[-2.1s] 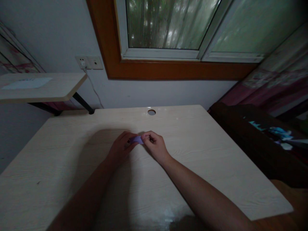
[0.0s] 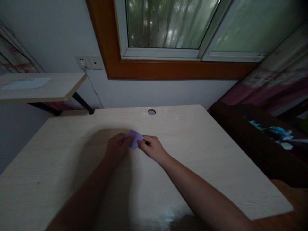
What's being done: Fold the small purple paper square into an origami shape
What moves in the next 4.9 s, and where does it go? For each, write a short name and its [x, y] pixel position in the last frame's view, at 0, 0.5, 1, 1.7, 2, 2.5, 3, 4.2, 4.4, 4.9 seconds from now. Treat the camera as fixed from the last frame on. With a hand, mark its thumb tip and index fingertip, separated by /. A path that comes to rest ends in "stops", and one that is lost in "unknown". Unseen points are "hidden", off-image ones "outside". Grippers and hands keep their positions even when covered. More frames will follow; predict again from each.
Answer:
left hand: [131, 138]/[127, 144] [129, 137]/[128, 141] [129, 136]/[129, 130] [128, 136]/[130, 134] [126, 136]/[129, 138] [132, 140]/[131, 134] [132, 138]/[131, 135] [134, 140]/[134, 140] stops
right hand: [138, 142]/[139, 147] [142, 136]/[143, 142] [143, 136]/[141, 131] [137, 145]/[136, 143] [140, 139]/[141, 136] [139, 141]/[140, 130] [139, 140]/[138, 135] [139, 140]/[137, 140] stops

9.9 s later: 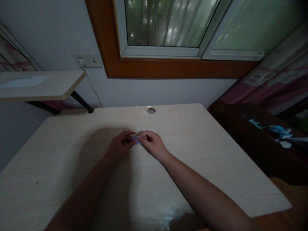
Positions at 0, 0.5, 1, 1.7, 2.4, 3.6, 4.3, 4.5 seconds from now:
left hand: [136, 142]/[135, 135] [135, 141]/[134, 133] [134, 141]/[134, 133] [136, 142]/[135, 134] [135, 142]/[135, 133] [134, 140]/[132, 131] [132, 137]/[130, 130] [132, 137]/[130, 130]

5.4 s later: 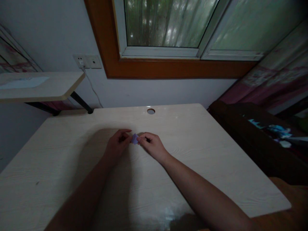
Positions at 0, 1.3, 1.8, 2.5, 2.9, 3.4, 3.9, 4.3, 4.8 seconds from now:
left hand: [132, 138]/[130, 132] [134, 143]/[134, 134] stops

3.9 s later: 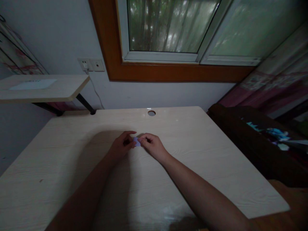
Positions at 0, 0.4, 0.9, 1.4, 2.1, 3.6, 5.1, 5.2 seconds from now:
left hand: [135, 142]/[136, 133] [136, 142]/[136, 134] [136, 142]/[136, 134] [136, 143]/[136, 134] [136, 143]/[136, 135] [135, 141]/[135, 135] [132, 136]/[131, 134] [132, 136]/[131, 135]

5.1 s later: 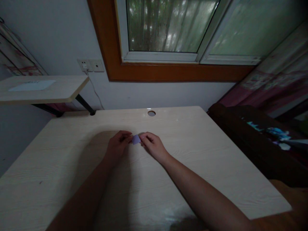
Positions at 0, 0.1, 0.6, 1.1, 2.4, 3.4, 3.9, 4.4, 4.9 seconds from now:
left hand: [131, 137]/[131, 135] [132, 137]/[131, 136] [134, 139]/[134, 136] [133, 139]/[136, 139] [136, 142]/[133, 138] [134, 139]/[135, 135] [135, 140]/[135, 140] [135, 140]/[135, 140] [135, 140]/[135, 143]

